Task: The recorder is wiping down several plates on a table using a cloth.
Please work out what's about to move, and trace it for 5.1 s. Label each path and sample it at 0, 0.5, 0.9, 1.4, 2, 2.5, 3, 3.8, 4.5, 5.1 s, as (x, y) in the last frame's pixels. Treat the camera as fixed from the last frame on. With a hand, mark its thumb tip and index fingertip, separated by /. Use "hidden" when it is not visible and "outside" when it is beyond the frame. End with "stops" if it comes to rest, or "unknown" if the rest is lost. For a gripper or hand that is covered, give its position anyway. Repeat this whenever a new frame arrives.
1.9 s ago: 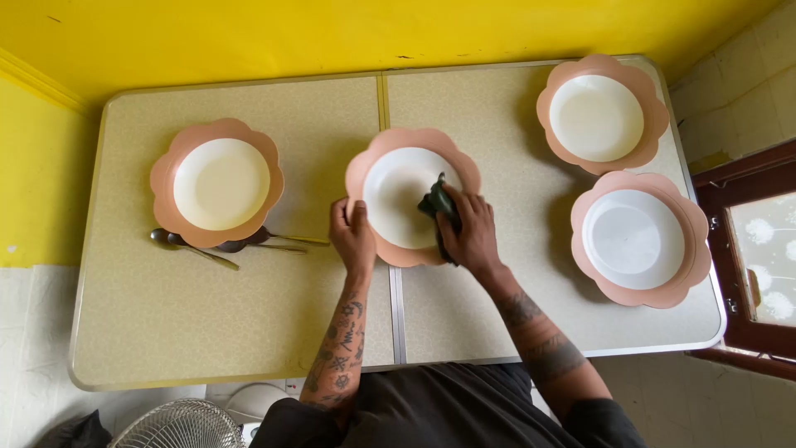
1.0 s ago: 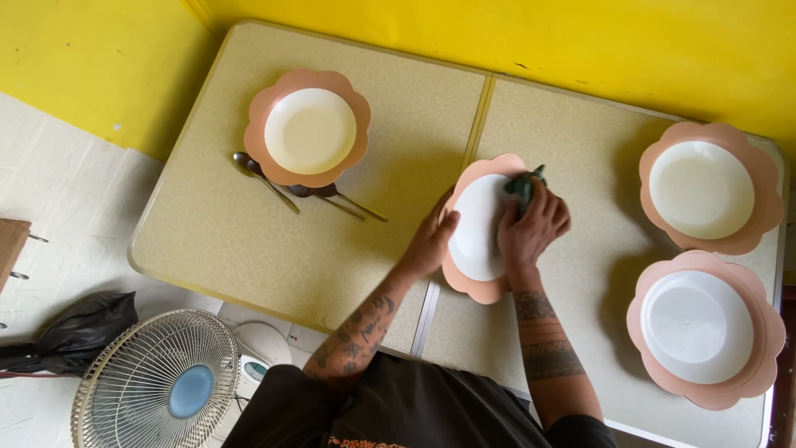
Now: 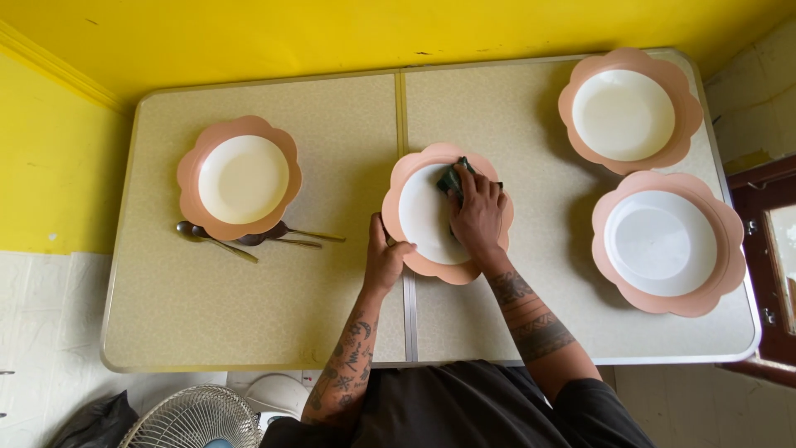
white plate with pink scalloped rim: (446, 214) (417, 213) (424, 213) (435, 223) (449, 210) (445, 205) (430, 221) (434, 227) (428, 206) (428, 208)
dark green cloth: (456, 179) (377, 221) (428, 180) (402, 217) (450, 175) (399, 195) (422, 189) (441, 170) (425, 199) (397, 199)
left hand: (411, 242)/(395, 210) (350, 214)/(367, 205) (396, 236)/(386, 219) (381, 186)/(393, 177) (399, 222)/(392, 202) (383, 194)/(382, 179) (380, 236)/(370, 222) (378, 212)/(380, 196) (368, 202)/(374, 191) (365, 206)/(371, 195)
right hand: (453, 192)/(460, 166) (387, 235)/(381, 210) (430, 188)/(435, 163) (399, 242)/(393, 213) (443, 188)/(449, 163) (397, 212)/(396, 186) (414, 202)/(419, 178) (440, 190)/(439, 160) (422, 218)/(413, 194) (388, 222)/(393, 189)

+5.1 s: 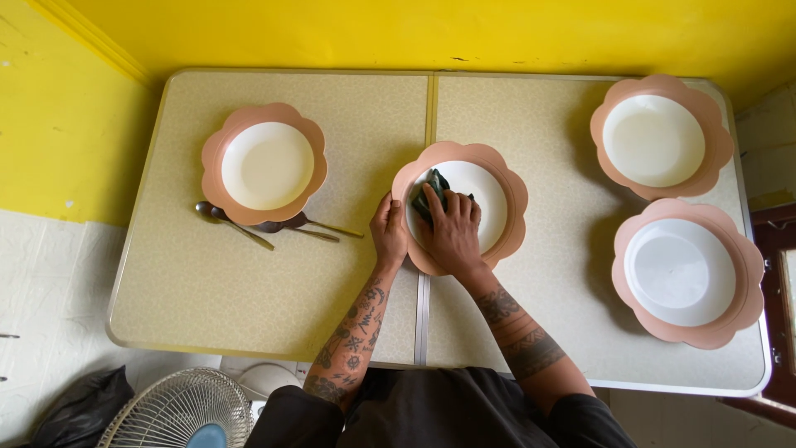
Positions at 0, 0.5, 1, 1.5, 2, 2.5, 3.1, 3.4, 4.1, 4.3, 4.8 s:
white plate with pink scalloped rim: (458, 208) (457, 210) (459, 212) (452, 225) (444, 233) (475, 226) (468, 209) (464, 209) (452, 201) (447, 206) (451, 211)
dark green cloth: (430, 195) (466, 179) (425, 209) (453, 194) (455, 202) (450, 194) (480, 177) (454, 184) (450, 172) (407, 192) (455, 195)
left hand: (396, 200)/(401, 190) (397, 199)/(401, 187) (399, 198)/(404, 191) (405, 193)/(407, 179) (418, 189)/(434, 178) (426, 198)/(439, 181) (426, 196)/(427, 172) (416, 206)/(404, 181) (402, 207)/(390, 183) (385, 211)/(390, 195) (385, 211)/(388, 196)
right hand: (419, 218)/(428, 185) (462, 199)/(465, 168) (432, 229)/(427, 193) (449, 212)/(459, 181) (447, 224)/(459, 191) (446, 201)/(467, 172) (473, 200)/(483, 168) (447, 194)/(465, 162) (446, 189)/(454, 158) (407, 210)/(414, 178) (453, 217)/(448, 187)

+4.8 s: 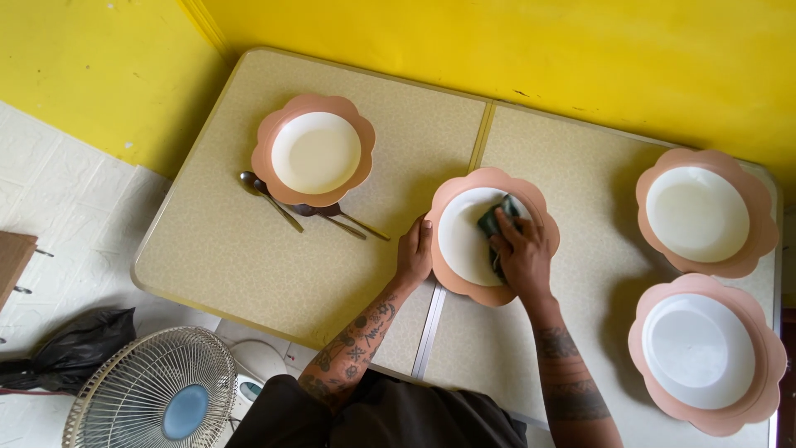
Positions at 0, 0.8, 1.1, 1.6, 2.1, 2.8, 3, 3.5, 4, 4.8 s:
white plate with pink scalloped rim: (490, 235) (478, 231) (497, 235) (486, 236) (488, 228) (488, 222) stops
dark green cloth: (498, 221) (471, 221) (489, 203) (475, 215) (465, 194) (506, 202) (457, 208) (494, 215) (465, 198) (502, 212)
left hand: (426, 220)/(431, 207) (416, 217)/(422, 207) (434, 229)/(435, 209) (435, 206)/(436, 204) (431, 209)/(431, 200) (432, 216)/(432, 204) (427, 215)/(425, 204) (430, 212)/(432, 201) (433, 214)/(430, 201) (437, 208)/(437, 195)
right hand: (489, 242)/(493, 212) (468, 246)/(469, 212) (483, 225)/(494, 192) (475, 241)/(474, 208) (458, 218)/(468, 183) (496, 221)/(507, 191) (449, 234)/(468, 201) (495, 236)/(495, 204) (456, 222)/(465, 189) (488, 232)/(506, 202)

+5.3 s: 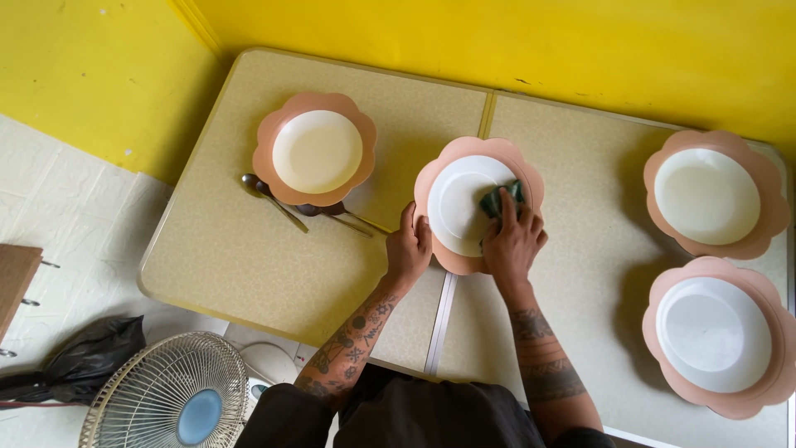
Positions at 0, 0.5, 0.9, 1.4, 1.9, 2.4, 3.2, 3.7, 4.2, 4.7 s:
white plate with pink scalloped rim: (476, 205) (483, 220) (494, 219) (485, 230) (486, 213) (487, 221) (495, 209) (492, 229) (497, 225) (497, 218)
dark green cloth: (500, 200) (507, 205) (470, 219) (496, 208) (461, 219) (506, 206) (508, 183) (470, 214) (512, 213) (484, 179)
left hand: (426, 218)/(415, 201) (454, 205)/(457, 186) (451, 231)/(452, 198) (428, 218)/(449, 189) (430, 197)/(436, 186) (458, 221)/(450, 199) (449, 216)/(450, 206) (440, 212)/(447, 211) (447, 214)/(448, 192) (438, 210)/(439, 197)
right hand: (494, 224)/(503, 190) (500, 232)/(507, 198) (466, 245)/(475, 211) (488, 228)/(502, 197) (459, 242)/(465, 213) (497, 227)/(505, 198) (505, 202)/(512, 175) (470, 240)/(472, 208) (501, 234)/(514, 204) (478, 195)/(484, 171)

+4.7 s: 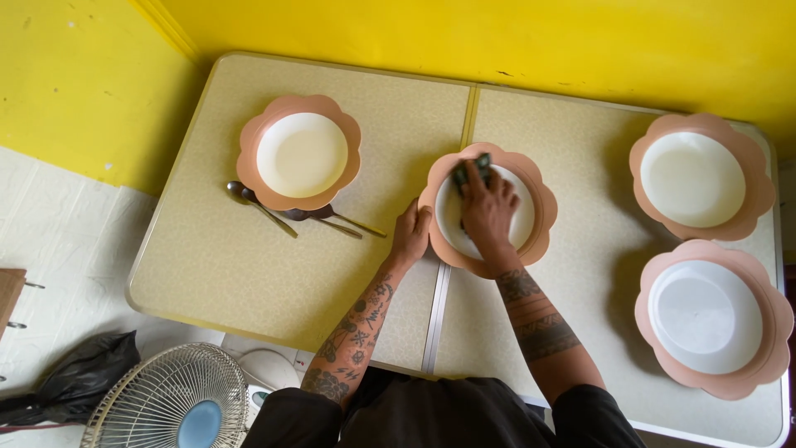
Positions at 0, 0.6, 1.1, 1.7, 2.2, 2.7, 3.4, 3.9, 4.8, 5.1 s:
white plate with pink scalloped rim: (486, 210) (485, 212) (506, 216) (491, 232) (487, 227) (497, 216) (504, 202) (494, 200) (487, 215) (489, 214)
dark green cloth: (470, 172) (449, 186) (529, 177) (454, 211) (499, 181) (466, 192) (464, 191) (469, 175) (493, 177) (473, 180)
left hand: (426, 206)/(427, 192) (426, 203)/(431, 204) (446, 218)/(446, 211) (438, 196)/(439, 184) (429, 212)/(423, 209) (437, 206)/(433, 185) (440, 196)/(435, 176) (437, 219)/(426, 195) (432, 228)/(418, 204) (434, 223)/(428, 208)
right hand: (466, 189)/(470, 164) (442, 212)/(445, 180) (519, 203)/(524, 171) (459, 239)/(446, 209) (492, 209)/(493, 174) (464, 208)/(461, 182) (472, 214)/(462, 190) (475, 194)/(480, 171) (486, 195)/(489, 167) (462, 208)/(467, 173)

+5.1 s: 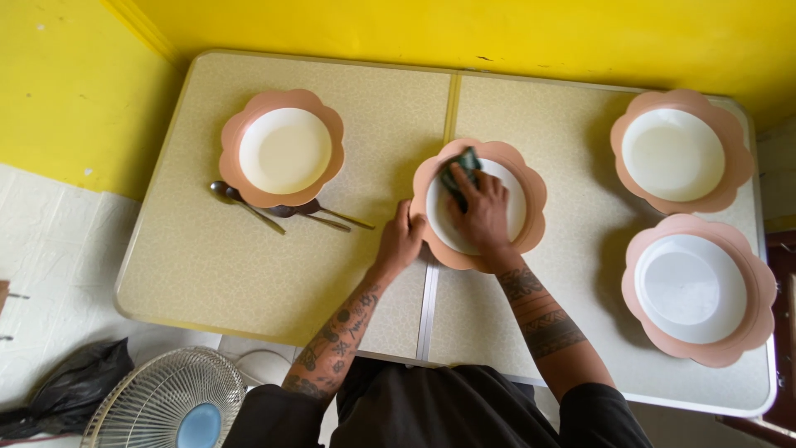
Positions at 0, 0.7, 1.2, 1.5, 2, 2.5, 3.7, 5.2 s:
white plate with pink scalloped rim: (478, 205) (468, 208) (460, 193) (461, 193) (457, 197) (468, 194) (463, 205) (457, 201)
dark green cloth: (460, 172) (467, 154) (420, 182) (452, 151) (412, 174) (462, 142) (437, 163) (430, 165)
left hand: (423, 216)/(416, 201) (409, 203)/(404, 199) (406, 215)/(392, 189) (410, 215)/(398, 193) (403, 216)/(389, 189) (419, 220)/(408, 199) (409, 207)/(400, 208) (400, 198)/(390, 186)
right hand: (450, 200)/(454, 165) (469, 180)/(461, 150) (422, 202)/(414, 178) (451, 165)/(449, 140) (413, 202)/(407, 166) (461, 173)/(458, 134) (432, 191)/(432, 158) (430, 194)/(424, 157)

